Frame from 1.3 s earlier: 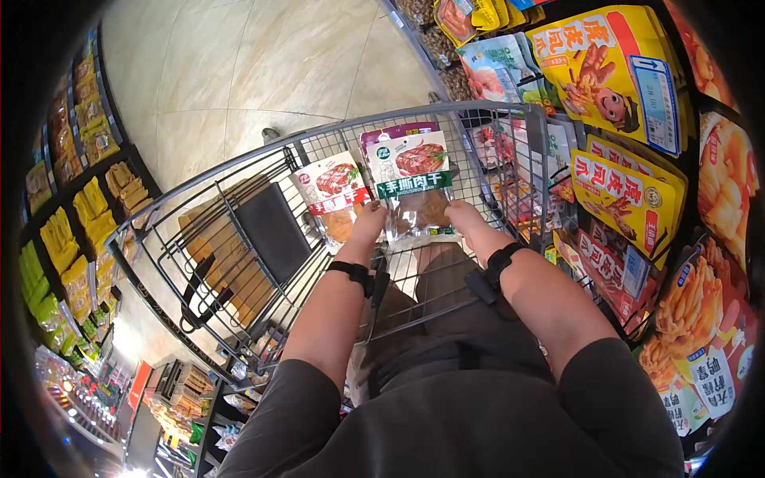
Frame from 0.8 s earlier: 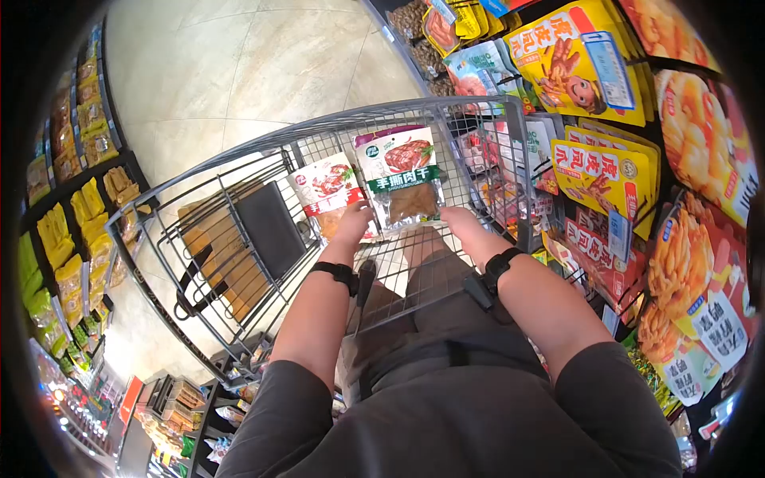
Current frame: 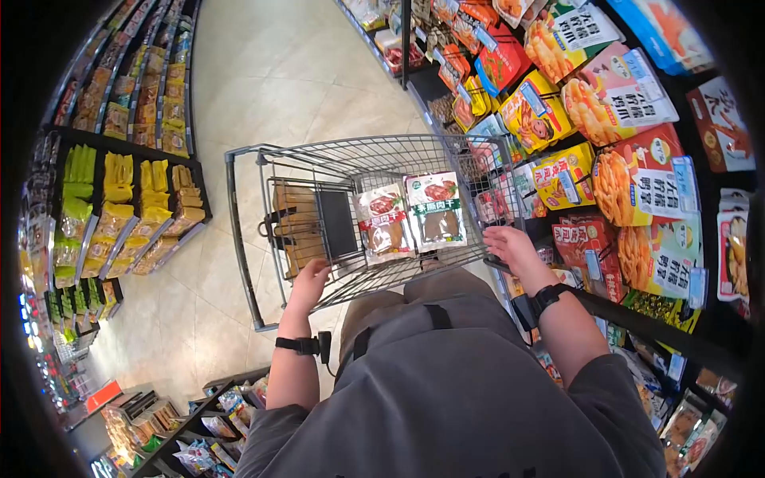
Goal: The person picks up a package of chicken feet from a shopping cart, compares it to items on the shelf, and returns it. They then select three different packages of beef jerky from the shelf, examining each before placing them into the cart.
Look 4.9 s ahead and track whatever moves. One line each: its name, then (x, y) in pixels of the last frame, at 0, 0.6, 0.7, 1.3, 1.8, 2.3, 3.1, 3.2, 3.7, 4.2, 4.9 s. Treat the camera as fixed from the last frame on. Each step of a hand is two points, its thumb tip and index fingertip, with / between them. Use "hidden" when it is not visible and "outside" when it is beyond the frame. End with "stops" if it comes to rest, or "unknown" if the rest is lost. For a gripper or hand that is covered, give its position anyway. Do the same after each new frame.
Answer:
green and white jerky package: hidden (693, 430) (693, 430) (693, 430) (693, 430) (693, 430) (693, 430) (693, 430) (693, 430) (695, 429) (684, 452)
left hand: (327, 269)/(327, 263) (325, 315)/(324, 303) (325, 319)/(323, 308) (336, 317)/(335, 293) (461, 381)/(475, 358) (513, 431)/(524, 415) (607, 468)/(614, 463) (623, 465)/(630, 462) (679, 439)/(687, 435) (680, 436)/(692, 428) (680, 454)/(692, 450)
right hand: (497, 231)/(488, 230) (512, 370)/(505, 364) (514, 384)/(508, 377) (517, 432)/(513, 423) (506, 472)/(504, 465) outside outside outside outside (661, 462)/(671, 455) outside/(668, 473)

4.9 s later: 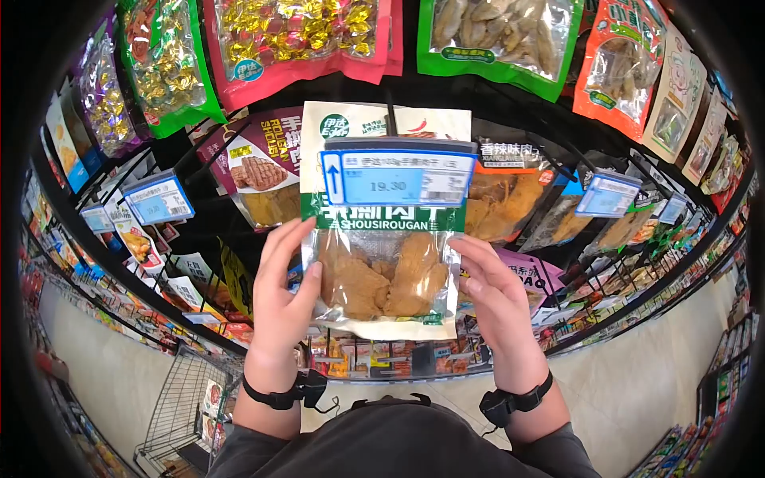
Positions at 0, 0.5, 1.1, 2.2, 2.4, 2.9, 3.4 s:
green and white jerky package: (385, 220) (416, 294) (419, 427) outside outside outside (153, 477)
left hand: (315, 268)/(313, 226) (324, 364)/(316, 302) (354, 474)/(347, 444) outside outside outside outside
right hand: (468, 286)/(455, 245) (537, 366)/(512, 312) (505, 430)/(476, 413) outside outside outside (167, 460)/(168, 462)

